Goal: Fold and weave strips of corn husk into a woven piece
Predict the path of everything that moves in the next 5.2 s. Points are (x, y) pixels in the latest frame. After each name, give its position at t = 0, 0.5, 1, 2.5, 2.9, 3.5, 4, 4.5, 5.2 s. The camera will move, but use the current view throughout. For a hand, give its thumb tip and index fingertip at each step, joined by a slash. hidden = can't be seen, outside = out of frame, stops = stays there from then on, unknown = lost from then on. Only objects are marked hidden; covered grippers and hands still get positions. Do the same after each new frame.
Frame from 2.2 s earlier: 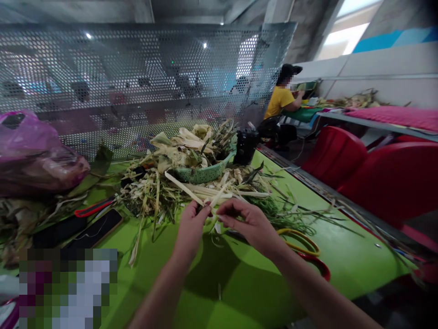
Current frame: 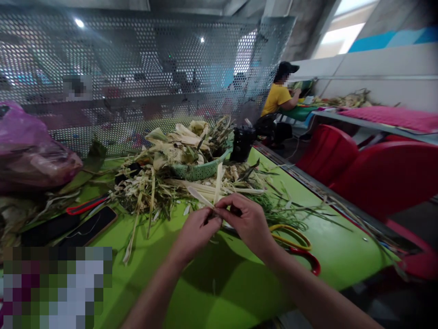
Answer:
left hand: (220, 216)/(217, 226) (215, 210)/(215, 225) (210, 210)/(208, 223) (204, 212)/(206, 209) (208, 213)/(210, 210) (207, 212)/(213, 214) (206, 209)/(215, 208) (208, 207)/(208, 210) (206, 203)/(204, 207)
right hand: (219, 209)/(218, 210) (225, 200)/(218, 197) (220, 212)/(213, 209) (226, 210)/(228, 217) (223, 212)/(227, 220) stops

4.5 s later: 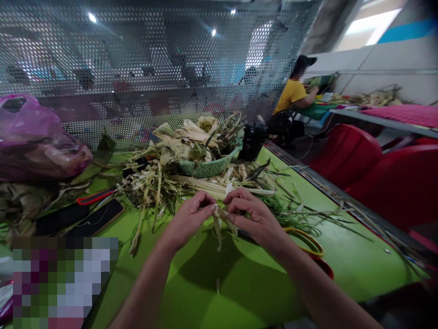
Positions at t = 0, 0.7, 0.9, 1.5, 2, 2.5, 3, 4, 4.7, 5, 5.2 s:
right hand: (229, 215)/(232, 221) (229, 211)/(232, 219) (229, 211)/(231, 218) (231, 209)/(234, 216) (229, 210)/(228, 215) (231, 208)/(229, 212) (229, 207)/(225, 209) (226, 206)/(226, 211) (228, 206)/(227, 209) (231, 203)/(231, 209) (231, 204)/(231, 210)

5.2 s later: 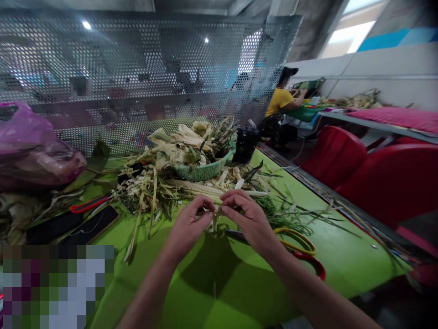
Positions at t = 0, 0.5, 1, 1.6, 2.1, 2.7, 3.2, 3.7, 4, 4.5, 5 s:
woven corn husk strips: (216, 212) (213, 215) (214, 214) (215, 209) (211, 203) (208, 203) (213, 207) (215, 208) (226, 217) (208, 203) (206, 199)
left hand: (211, 214)/(215, 212) (210, 214)/(211, 212) (209, 212)/(211, 211) (218, 213)/(214, 209) (213, 208)/(207, 200) (207, 211)/(207, 203) (212, 217)/(214, 211) (216, 214)/(221, 208) (226, 226)/(234, 225) (209, 205)/(213, 199) (204, 199)/(204, 193)
right hand: (225, 207)/(225, 212) (222, 210)/(219, 213) (226, 208)/(224, 210) (226, 208)/(220, 203) (227, 206)/(225, 202) (225, 206)/(227, 206) (230, 199)/(229, 201) (227, 201)/(226, 204) (226, 203)/(227, 208) (231, 199)/(227, 194) (228, 206)/(227, 203)

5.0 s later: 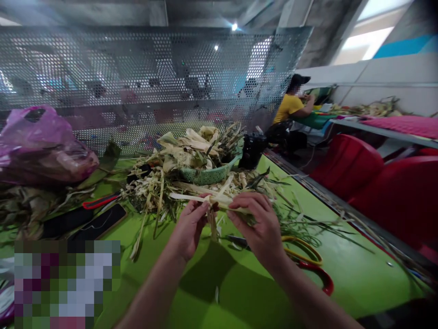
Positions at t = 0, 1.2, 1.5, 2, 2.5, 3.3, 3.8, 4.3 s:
woven corn husk strips: (211, 203) (206, 208) (211, 208) (219, 212) (217, 211) (226, 221) (219, 216) (231, 222)
left hand: (209, 203)/(209, 196) (206, 201)/(201, 196) (210, 204)/(210, 203) (224, 218)/(218, 210) (221, 216)/(216, 211) (233, 228)/(227, 227) (229, 226)/(226, 235) (236, 231)/(230, 242)
right hand: (233, 210)/(232, 208) (221, 237)/(219, 243) (221, 210)/(220, 214) (229, 206)/(228, 206) (237, 197)/(243, 192) (233, 203)/(233, 207) (221, 215)/(221, 213) (226, 209)/(229, 211)

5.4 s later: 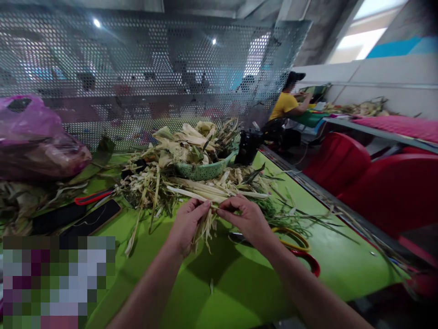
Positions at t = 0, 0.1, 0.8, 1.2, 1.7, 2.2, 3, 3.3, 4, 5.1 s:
left hand: (213, 201)/(212, 203) (217, 206)/(218, 201) (214, 205)/(214, 204) (210, 203)/(207, 200) (215, 206)/(215, 200) (213, 207)/(213, 202) (217, 206)/(218, 208) (223, 214)/(224, 212) (216, 209)/(217, 204) (210, 205)/(208, 202)
right hand: (217, 211)/(219, 212) (221, 204)/(217, 204) (228, 198)/(230, 193) (218, 214)/(212, 214) (215, 219)/(219, 223) (217, 224)/(218, 230) (218, 206)/(215, 210) (218, 206)/(219, 208) (220, 205)/(215, 201) (222, 205)/(223, 204)

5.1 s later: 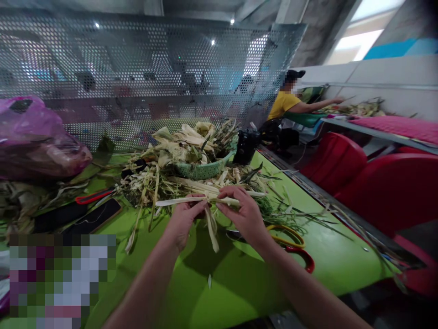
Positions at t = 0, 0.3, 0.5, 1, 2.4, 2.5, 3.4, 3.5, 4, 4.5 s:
woven corn husk strips: (208, 202) (204, 200) (204, 200) (205, 203) (216, 204) (215, 207) (216, 213) (214, 212) (207, 209) (208, 206)
left hand: (209, 202)/(206, 200) (204, 200)/(199, 196) (204, 200)/(199, 195) (204, 198)/(202, 197) (214, 208)/(217, 205) (217, 210)/(221, 207) (216, 217)/(219, 216) (214, 215)/(215, 214) (209, 205)/(207, 207) (208, 202)/(207, 201)
right hand: (220, 203)/(221, 201) (214, 215)/(203, 213) (214, 216)/(203, 213) (216, 213)/(213, 213) (217, 205)/(214, 201) (217, 206)/(213, 199) (223, 199)/(223, 200) (221, 200)/(219, 199) (216, 207)/(217, 210) (221, 201)/(219, 205)

